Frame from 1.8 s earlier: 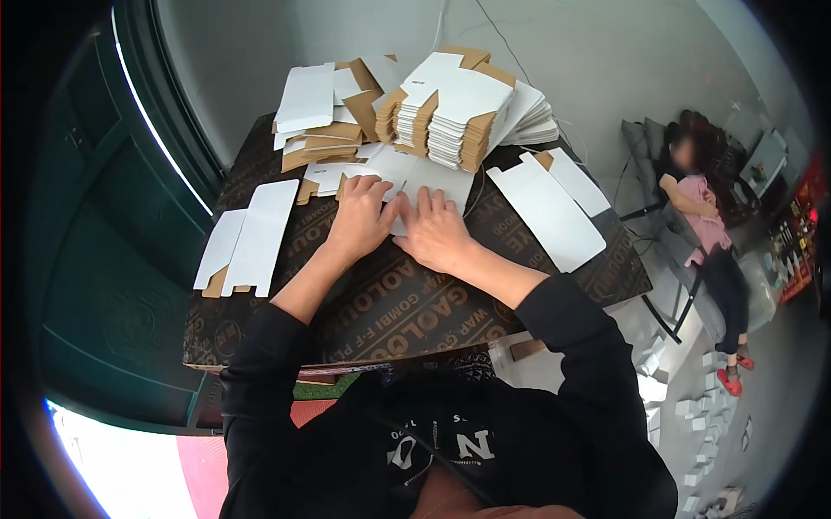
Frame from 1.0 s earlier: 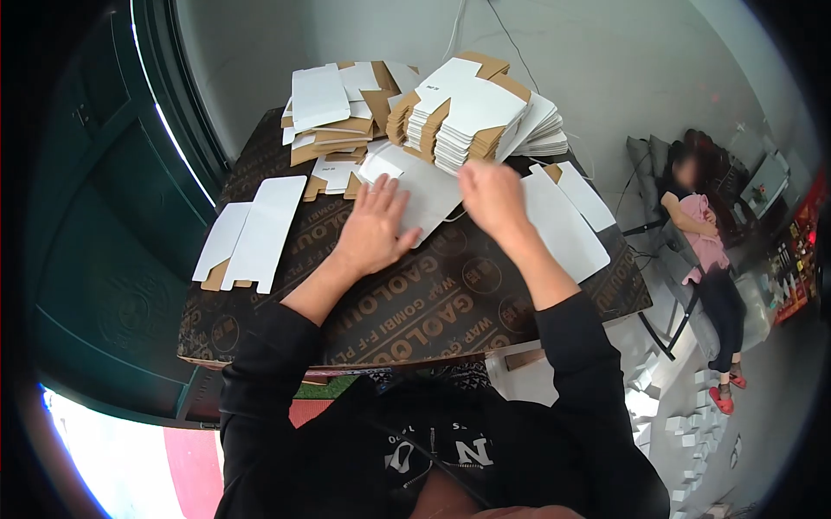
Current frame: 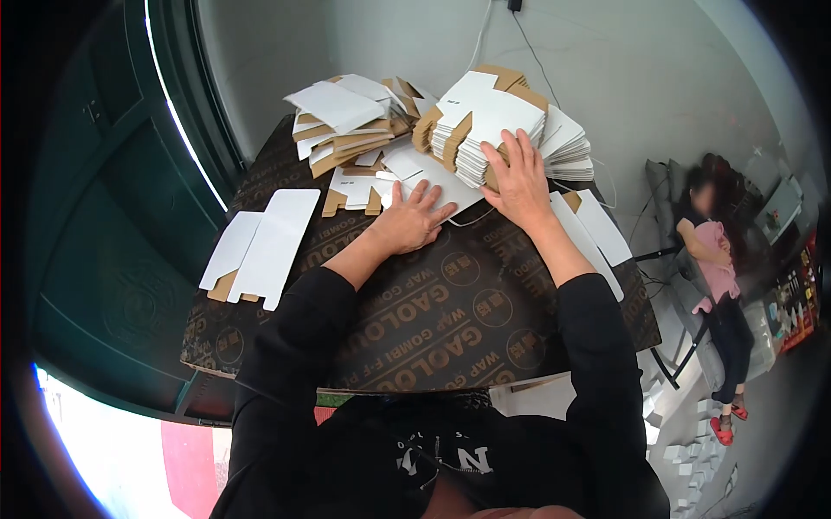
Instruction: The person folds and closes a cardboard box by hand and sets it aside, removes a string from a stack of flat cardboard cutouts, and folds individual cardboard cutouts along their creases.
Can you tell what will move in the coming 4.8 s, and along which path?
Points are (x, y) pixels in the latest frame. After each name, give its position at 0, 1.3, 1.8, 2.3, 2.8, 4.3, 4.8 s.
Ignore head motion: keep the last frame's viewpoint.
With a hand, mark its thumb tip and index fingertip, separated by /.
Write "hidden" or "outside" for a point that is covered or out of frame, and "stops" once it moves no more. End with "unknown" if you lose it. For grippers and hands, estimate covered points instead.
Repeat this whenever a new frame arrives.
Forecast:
white cardboard box folded from a cutout: (338, 104) (247, 164) (247, 84) (443, 231) (433, 202) (418, 282) (466, 234)
flat white cardboard cutout: (428, 178) (401, 180) stops
left hand: (437, 229)/(452, 204) (255, 199)/(236, 183) (229, 142)/(223, 150) (365, 209)/(367, 212) (329, 195)/(359, 201) (384, 233)/(399, 253) (414, 289)/(441, 240)
right hand: (490, 184)/(488, 145) (436, 190)/(428, 175) (460, 219)/(456, 207) (537, 189)/(514, 185) (530, 197)/(518, 193) (426, 257)/(428, 228) (521, 195)/(515, 184)

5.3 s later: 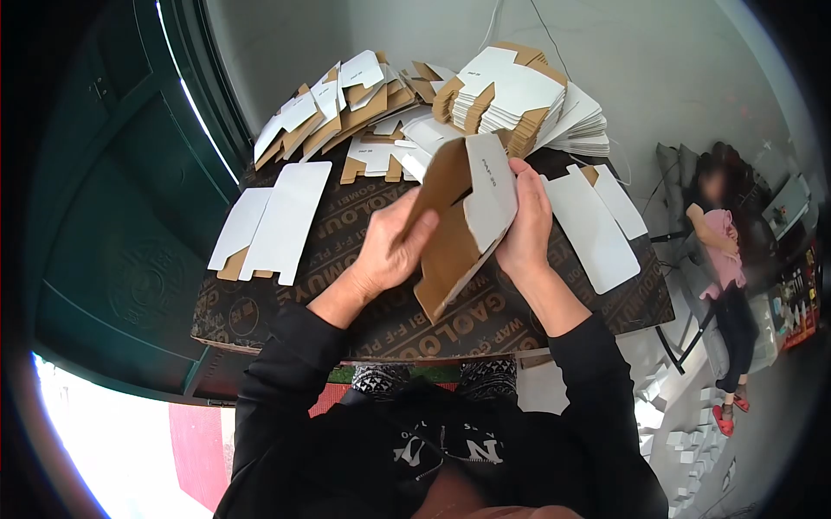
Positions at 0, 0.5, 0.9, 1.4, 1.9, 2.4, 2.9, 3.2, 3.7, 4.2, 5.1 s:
white cardboard box folded from a cutout: (465, 218) (379, 187) (431, 251) (447, 256) (449, 204) (438, 208) (417, 198) (439, 186) (446, 179) (495, 207) (482, 264)
left hand: (444, 234)/(440, 181) (320, 174)/(338, 153) (395, 186)/(404, 183) (431, 194)/(435, 201) (423, 141)/(438, 136) (422, 180)/(428, 149) (462, 219)/(474, 183) (427, 189)/(437, 154) (405, 172)/(409, 140) (431, 200)/(453, 165) (451, 193)/(476, 174)
right hand: (521, 174)/(506, 164) (525, 166)/(504, 165) (504, 188)/(470, 164) (478, 187)/(465, 156) (515, 203)/(527, 211) (469, 209)/(483, 220) (472, 191)/(468, 204) (499, 174)/(484, 163) (490, 190)/(480, 141) (539, 155)/(518, 157) (589, 109)/(552, 100)

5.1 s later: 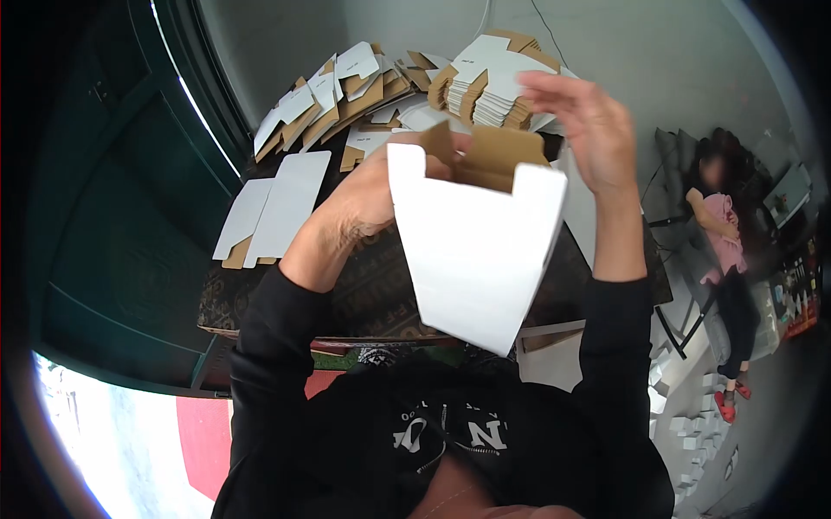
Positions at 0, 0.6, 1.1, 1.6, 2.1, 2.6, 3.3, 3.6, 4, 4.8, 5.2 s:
white cardboard box folded from a cutout: (475, 240) (462, 251) (464, 256) (456, 269) (477, 260) (494, 252) (464, 207) (464, 189) (463, 199) (488, 218) (460, 202)
left hand: (443, 173)/(467, 155) (451, 188)/(463, 156) (430, 198)/(432, 171) (421, 229)/(413, 186) (453, 271)/(427, 208) (452, 266)/(449, 215) (452, 217)/(443, 180) (460, 222)/(442, 178) (458, 222)/(417, 157) (486, 257)/(441, 160) (442, 161)/(422, 153)
right hand: (573, 90)/(537, 83) (474, 209)/(487, 195) (474, 232)/(505, 244) (471, 262)/(496, 265) (480, 289)/(499, 290) (537, 200)/(540, 192) (479, 174)/(490, 172) (491, 180)/(492, 170) (495, 201)/(488, 182) (487, 203)/(489, 186) (528, 151)/(502, 122)

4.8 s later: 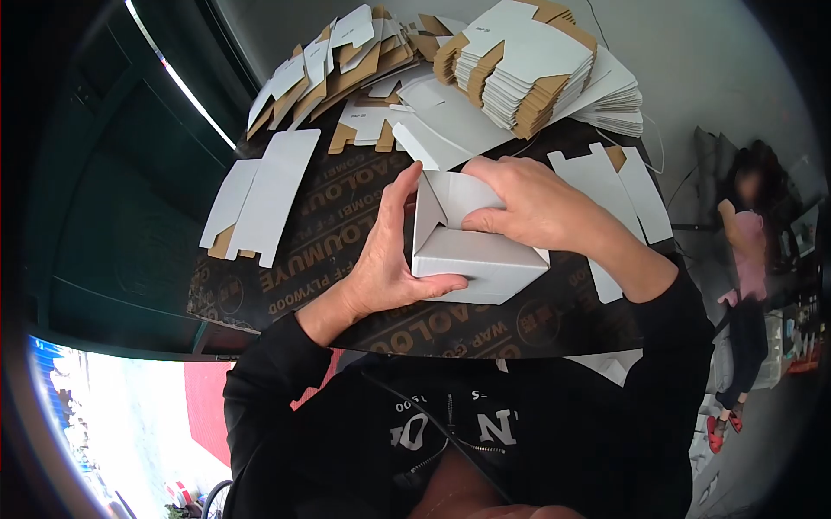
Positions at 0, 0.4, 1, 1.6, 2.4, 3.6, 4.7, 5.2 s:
white cardboard box folded from a cutout: (474, 240) (442, 216) (443, 174) (450, 212) (470, 224) (461, 215) stops
left hand: (466, 287)/(419, 165) (415, 170)/(405, 147) (390, 171)/(409, 205) (410, 269)/(396, 161) (439, 295)/(407, 178) (431, 271)/(427, 200) (428, 250)/(425, 190) (428, 246)/(436, 207)
right hand: (476, 220)/(484, 195) (529, 171)/(503, 119) (487, 225)/(492, 170) (498, 228)/(504, 170) (445, 288)/(452, 284) (512, 170)/(507, 198) (476, 248)/(478, 188) (473, 240)/(471, 197)

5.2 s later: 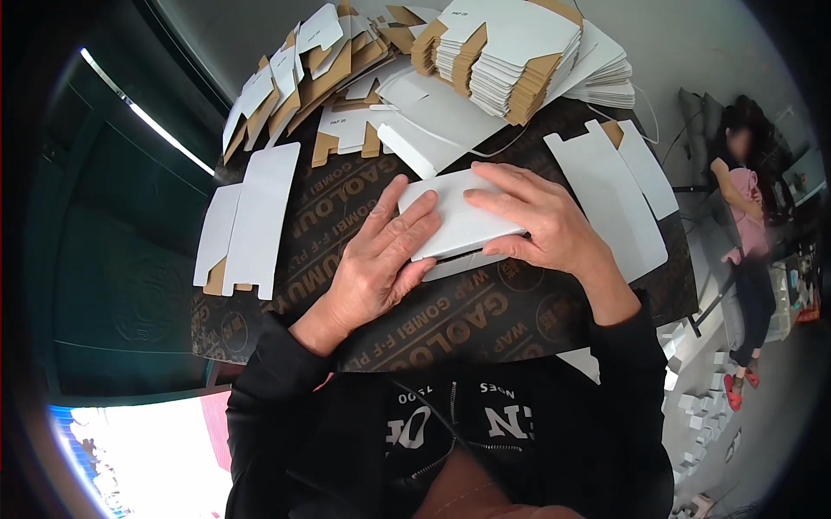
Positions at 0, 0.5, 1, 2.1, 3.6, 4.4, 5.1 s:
white cardboard box folded from a cutout: (461, 221) (456, 221) (455, 220) (753, 339) hidden hidden hidden
white PAP 20 cardboard cutout: (509, 26) (509, 26) (509, 26) (509, 26) (509, 26) (504, 14) (495, 5)
left hand: (437, 260)/(440, 216) (432, 262)/(444, 224) (434, 266)/(446, 230) (387, 221)/(412, 215) (402, 237)/(407, 228) (406, 235)/(407, 228) (401, 230)/(402, 229)
right hand: (483, 244)/(476, 200) (487, 246)/(467, 211) (490, 250)/(462, 209) (751, 377)/(755, 348) (592, 64)/(581, 45) (482, 32)/outside (481, 5)/outside

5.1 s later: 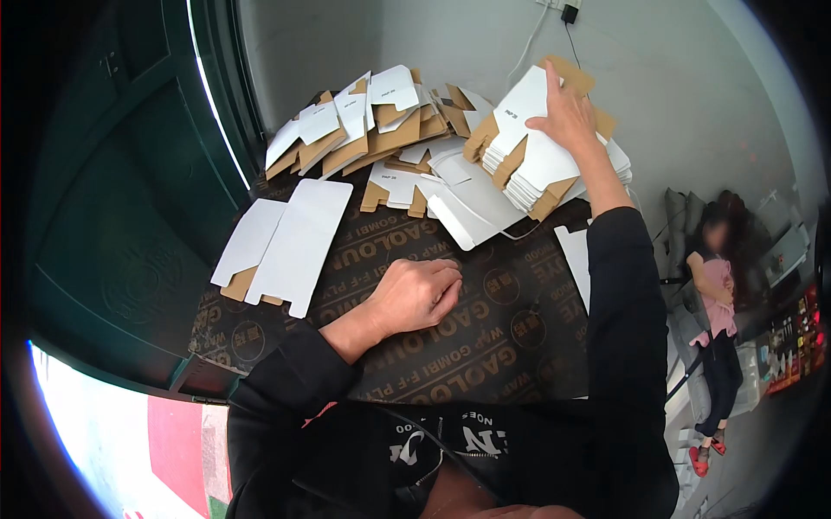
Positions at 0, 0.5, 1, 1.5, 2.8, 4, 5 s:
white PAP 20 cardboard cutout: (543, 114) (573, 126) (486, 260) (471, 280) (470, 283) (491, 268) (496, 268)
left hand: (452, 281)/(451, 281) (454, 275)/(455, 275) (428, 265)/(465, 277) (436, 280)/(451, 274) (452, 280)/(448, 256) (386, 201)/(425, 215) (457, 290)/(453, 267)
right hand: (533, 113)/(550, 63) (593, 103)/(622, 78) (513, 255)/(538, 203) (501, 264)/(510, 232) (539, 275)/(523, 265) (548, 253)/(536, 255) (537, 270)/(520, 253)

